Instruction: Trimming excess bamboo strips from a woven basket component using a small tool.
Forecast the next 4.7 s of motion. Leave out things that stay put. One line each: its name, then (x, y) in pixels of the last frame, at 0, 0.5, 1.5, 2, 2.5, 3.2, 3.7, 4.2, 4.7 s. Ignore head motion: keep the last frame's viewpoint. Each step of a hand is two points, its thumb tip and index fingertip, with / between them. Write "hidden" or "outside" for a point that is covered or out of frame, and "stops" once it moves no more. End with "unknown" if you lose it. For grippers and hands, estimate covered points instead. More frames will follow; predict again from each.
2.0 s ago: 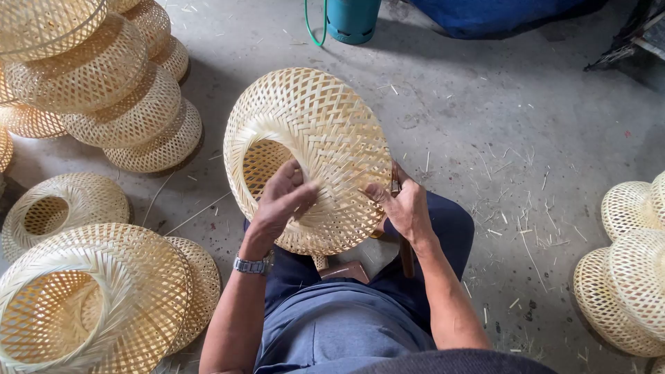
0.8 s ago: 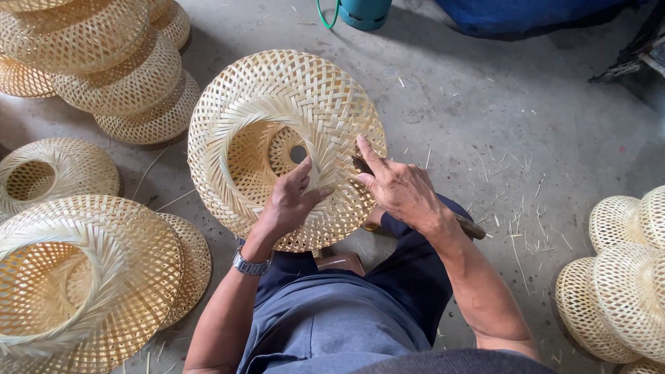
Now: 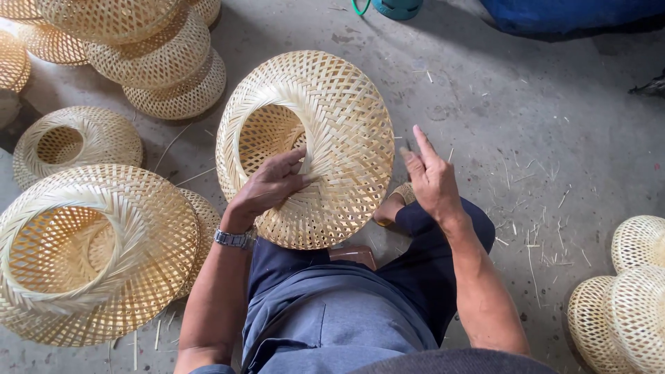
woven bamboo lampshade: (304, 149) (307, 154) (309, 156) (311, 159) (315, 165) (316, 159) (309, 165) stops
wooden-handled knife: (428, 199) (435, 197) (442, 197) (434, 206) (426, 215) (472, 199) (452, 201) (459, 204) (454, 200)
left hand: (310, 181)/(319, 159) (317, 179)/(331, 160) (316, 181)/(325, 164) (320, 188)/(328, 171) (331, 177)/(334, 151) (337, 192)/(337, 155) (332, 192)/(336, 160) (334, 198)/(336, 155) (333, 203)/(335, 176)
right hand: (406, 153)/(418, 126) (359, 191)/(351, 142) (356, 194)/(341, 164) (386, 150)/(387, 120) (391, 169)/(398, 139) (390, 194)/(383, 145) (386, 178)/(374, 153) (390, 193)/(386, 147) (380, 211)/(357, 175)

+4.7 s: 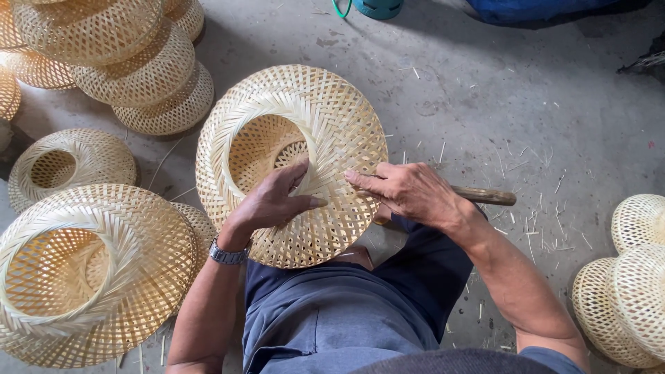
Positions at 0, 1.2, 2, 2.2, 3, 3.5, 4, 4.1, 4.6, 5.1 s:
woven bamboo lampshade: (292, 165) (276, 153) (280, 157) (279, 157) (281, 159) (278, 159) (283, 160) (287, 162) (289, 165) (295, 168)
wooden-handled knife: (442, 192) (377, 232) (410, 223) (409, 214) (407, 200) (397, 197) (429, 198) (423, 211) (412, 215) (444, 207)
left hand: (322, 203)/(324, 177) (330, 187)/(320, 158) (290, 160)/(296, 156) (288, 156)/(293, 156) (307, 164)/(311, 160) (304, 164)/(310, 158) (287, 157)/(298, 161) (284, 154)/(297, 159) (290, 155)/(295, 141) (298, 157)/(306, 144)
right hand: (370, 208)/(344, 174) (331, 184)/(335, 148) (394, 172)/(396, 154) (393, 171)/(402, 143) (341, 183)/(339, 136) (349, 163)/(342, 134) (412, 150)/(421, 126) (399, 163)/(401, 146) (381, 181)/(388, 144) (356, 200)/(337, 154)

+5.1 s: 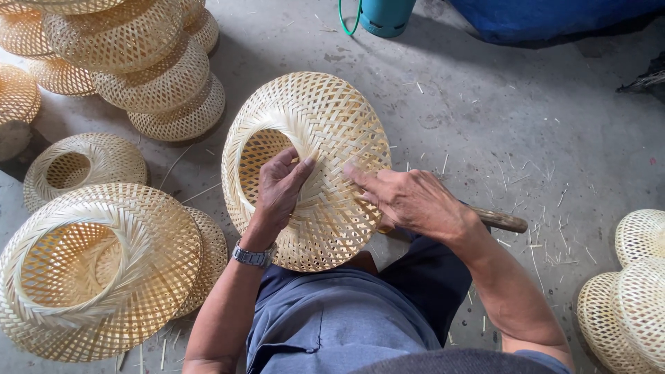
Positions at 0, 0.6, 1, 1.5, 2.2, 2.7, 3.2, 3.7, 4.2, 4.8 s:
woven bamboo lampshade: (306, 170) (313, 173) (306, 164) (295, 154) (290, 155) (290, 154) (283, 153) (277, 153) (288, 154) (314, 156)
wooden-handled knife: (452, 210) (440, 210) (440, 215) (432, 233) (398, 225) (392, 219) (395, 219) (361, 220) (400, 235) (384, 206)
left hand: (310, 160)/(317, 148) (315, 155)/(324, 149) (320, 156)/(325, 142) (322, 158)/(322, 152) (309, 161)/(307, 144) (312, 164)/(312, 167) (284, 154)/(291, 147) (293, 161)/(301, 160) (300, 153)/(299, 154) (323, 163)/(330, 153)
right hand: (365, 202)/(348, 157) (382, 198)/(366, 165) (368, 199)/(361, 156) (384, 201)/(362, 174) (367, 206)/(363, 175) (352, 194)/(345, 163) (367, 197)/(374, 160) (333, 196)/(341, 154) (378, 191)/(382, 164) (353, 206)/(364, 174)

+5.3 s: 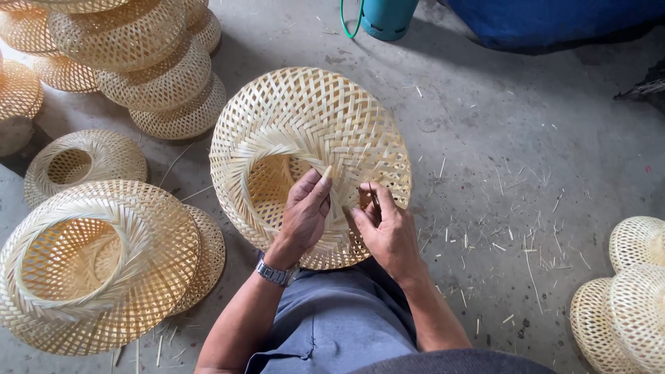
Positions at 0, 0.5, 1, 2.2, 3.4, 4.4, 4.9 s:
woven bamboo lampshade: (310, 166) (312, 163) (322, 167) (325, 170) (315, 152) (327, 149) (317, 148)
wooden-handled knife: (376, 211) (385, 211) (429, 220) hidden (417, 222) (424, 226) (414, 200)
left hand: (325, 180)/(334, 170) (332, 200)/(331, 203) (337, 184)/(347, 173) (346, 192)/(352, 180) (326, 195)/(323, 199) (321, 159)/(317, 130) (318, 171)/(313, 139)
right hand: (353, 211)/(365, 183) (360, 210)/(374, 187) (385, 200)/(392, 158) (414, 156)/(413, 130) (399, 169)/(387, 167) (399, 188)/(398, 164) (390, 183)/(401, 162)

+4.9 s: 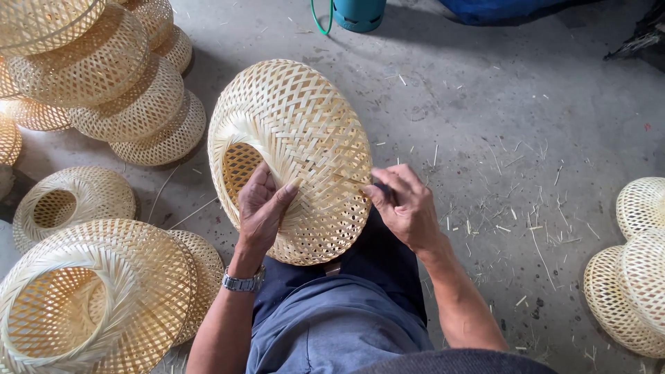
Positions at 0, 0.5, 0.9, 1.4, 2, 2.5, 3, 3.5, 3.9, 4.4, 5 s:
woven bamboo lampshade: (290, 161) (295, 164) (274, 149) (285, 164) (296, 169) (290, 157) (289, 164) (290, 163) (286, 157) (285, 164) (287, 158)
wooden-handled knife: (395, 203) (391, 213) (398, 247) (397, 225) (395, 223) (391, 236) (392, 216) (393, 220) (389, 205) (396, 204) (391, 210)
left hand: (293, 185)/(285, 152) (295, 188)/(291, 154) (295, 188)/(289, 154) (299, 199)/(300, 174) (280, 164)/(290, 182) (304, 178)/(304, 168) (310, 196)/(311, 182) (312, 195)/(305, 171) (300, 207)/(295, 179) (272, 182)/(269, 161) (292, 195)/(284, 169)
right hand: (369, 188)/(377, 166) (363, 200)/(358, 189) (401, 194)/(387, 191) (383, 192)/(375, 190) (360, 213)/(368, 187) (356, 227)/(376, 189) (354, 210)/(369, 161) (359, 216)/(372, 170) (358, 202)/(372, 158) (374, 179)/(383, 151) (359, 192)/(364, 172)

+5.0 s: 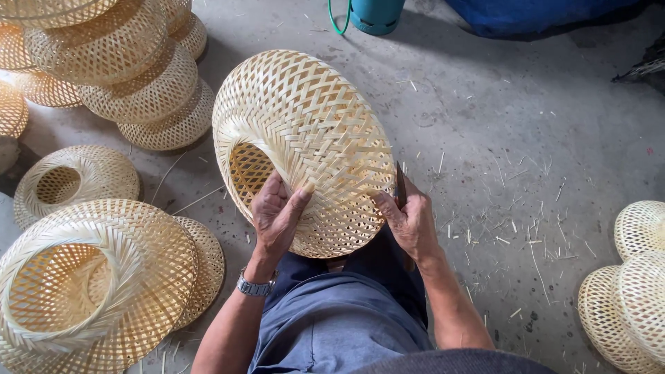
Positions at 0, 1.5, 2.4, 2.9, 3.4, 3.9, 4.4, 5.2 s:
woven bamboo lampshade: (304, 153) (292, 159) (297, 148) (297, 158) (297, 160) (299, 163) (287, 163) (272, 159)
wooden-handled knife: (404, 213) (400, 222) (423, 210) (416, 216) (416, 220) (413, 226) (423, 220) (409, 218)
left hand: (306, 190)/(299, 163) (334, 204)/(325, 171) (333, 214)/(334, 191) (321, 178)/(317, 176) (312, 175)/(310, 182) (289, 167)/(294, 168) (306, 173)/(296, 153) (315, 182)/(301, 152)
right hand: (375, 193)/(379, 174) (340, 213)/(336, 166) (383, 183)/(404, 138) (375, 197)/(387, 155) (375, 206)/(391, 158) (374, 215)/(393, 167) (411, 194)/(421, 158) (348, 206)/(352, 151)

